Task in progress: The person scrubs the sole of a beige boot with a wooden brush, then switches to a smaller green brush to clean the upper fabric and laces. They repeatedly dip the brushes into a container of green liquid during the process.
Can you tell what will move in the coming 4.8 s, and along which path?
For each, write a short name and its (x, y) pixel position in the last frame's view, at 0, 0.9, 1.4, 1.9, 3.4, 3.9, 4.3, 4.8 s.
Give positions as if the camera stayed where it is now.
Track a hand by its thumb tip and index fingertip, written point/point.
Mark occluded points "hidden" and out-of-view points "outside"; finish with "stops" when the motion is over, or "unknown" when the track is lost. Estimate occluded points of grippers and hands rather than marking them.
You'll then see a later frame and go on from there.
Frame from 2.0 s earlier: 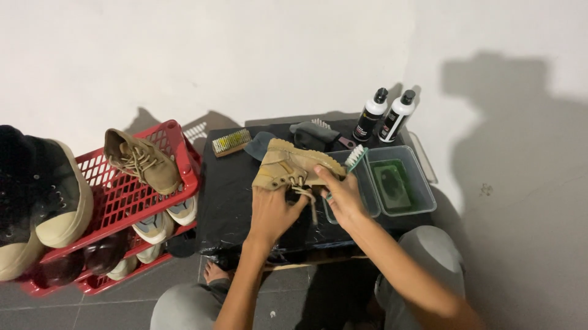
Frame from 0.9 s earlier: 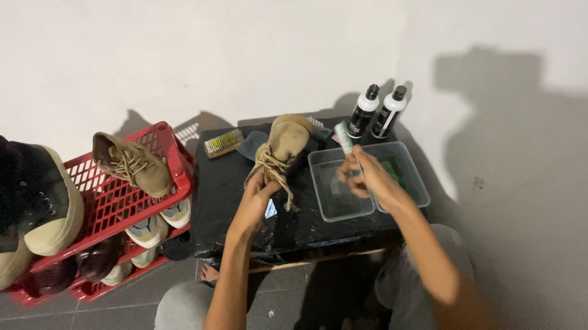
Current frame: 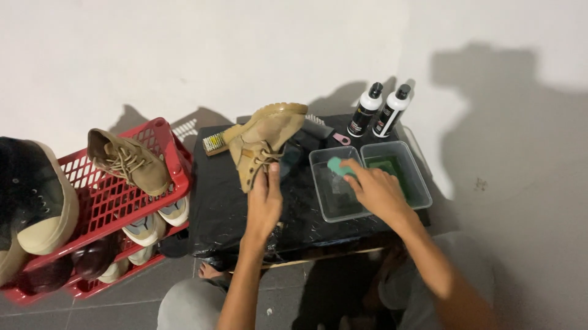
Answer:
beige lace-up boot: (263, 142) (302, 158) (294, 161) (293, 167) (285, 159) (277, 163) (269, 161) (274, 160)
small green scrub brush: (345, 170) (330, 155) (338, 144) (333, 150) (327, 143) (322, 145) (317, 152) (315, 155)
left hand: (277, 164)/(265, 155) (314, 163)/(305, 161) (295, 168)/(296, 169) (297, 164)/(297, 164) (293, 172)/(289, 197) (285, 171)/(276, 202) (275, 170)/(266, 198) (283, 173)/(273, 201)
right hand: (349, 179)/(346, 167) (332, 166)/(320, 162) (345, 157)/(330, 156) (341, 163)/(324, 161) (328, 158)/(318, 146) (327, 159)/(315, 147) (323, 167)/(309, 156) (320, 169)/(306, 160)

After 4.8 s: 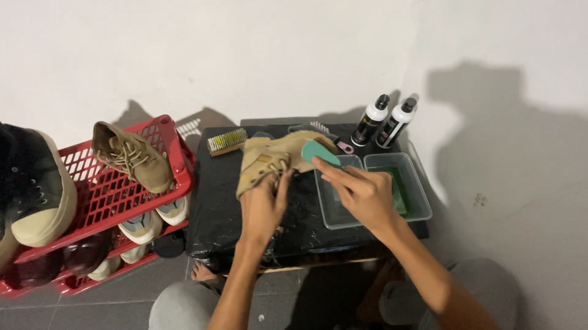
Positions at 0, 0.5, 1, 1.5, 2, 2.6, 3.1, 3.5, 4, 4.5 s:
beige lace-up boot: (280, 159) (290, 166) (308, 160) (324, 158) (332, 155) (320, 154) (322, 156) (311, 157) (269, 132) (267, 141)
small green scrub brush: (322, 156) (336, 147) (332, 156) (341, 158) (340, 160) (339, 163) (342, 159) (371, 141) (369, 143) (343, 181)
left hand: (288, 172)/(276, 200) (298, 173)/(289, 195) (337, 188)/(307, 178) (355, 199)/(328, 169) (315, 171)/(321, 160) (281, 167)/(318, 162) (292, 161)/(322, 158) (324, 186)/(311, 178) (224, 166)/(263, 144) (217, 159)/(252, 144)
right hand: (326, 171)/(313, 161) (345, 162)/(331, 151) (340, 171)/(324, 167) (348, 174)/(335, 169) (345, 170)/(331, 167) (344, 177)/(334, 177) (342, 178)/(335, 176) (372, 154)/(362, 146) (371, 155)/(360, 142) (348, 189)/(340, 184)

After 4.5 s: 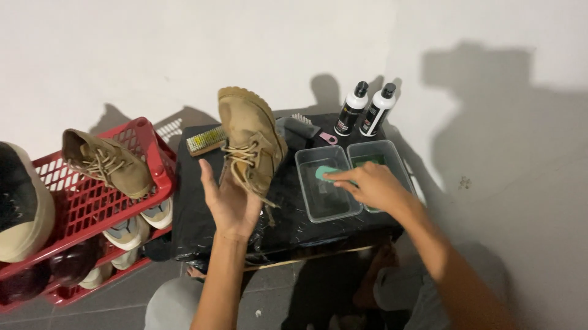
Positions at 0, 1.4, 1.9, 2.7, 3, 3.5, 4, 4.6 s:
beige lace-up boot: (250, 139) (261, 150) (285, 156) (292, 159) (297, 160) (307, 159) (300, 162) (271, 156)
small green scrub brush: (333, 175) (338, 152) (339, 145) (334, 154) (327, 157) (339, 145) (327, 149) (316, 164)
left hand: (198, 161)/(236, 143) (235, 165)/(252, 147) (262, 165)/(279, 154) (264, 166)/(285, 158) (256, 167)/(289, 159) (274, 168)/(301, 159) (263, 170)/(296, 164) (227, 168)/(266, 151)
right hand: (338, 182)/(330, 178) (346, 165)/(334, 155) (347, 158)/(334, 147) (341, 166)/(327, 158) (330, 170)/(318, 162) (345, 156)/(331, 147) (331, 162)/(319, 153) (324, 182)/(311, 171)

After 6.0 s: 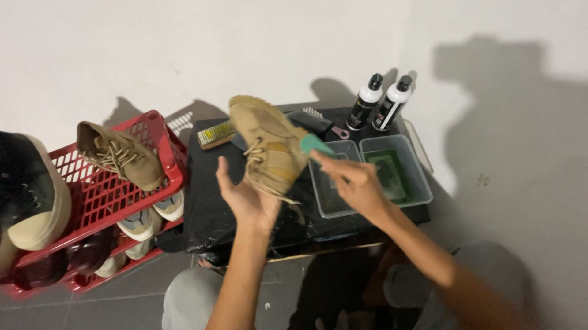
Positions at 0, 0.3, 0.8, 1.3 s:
small green scrub brush: (319, 148) (317, 158) (319, 151) (306, 167)
right hand: (325, 168)/(314, 160) (325, 177)/(311, 167) (327, 171)/(312, 161) (316, 190)/(301, 171)

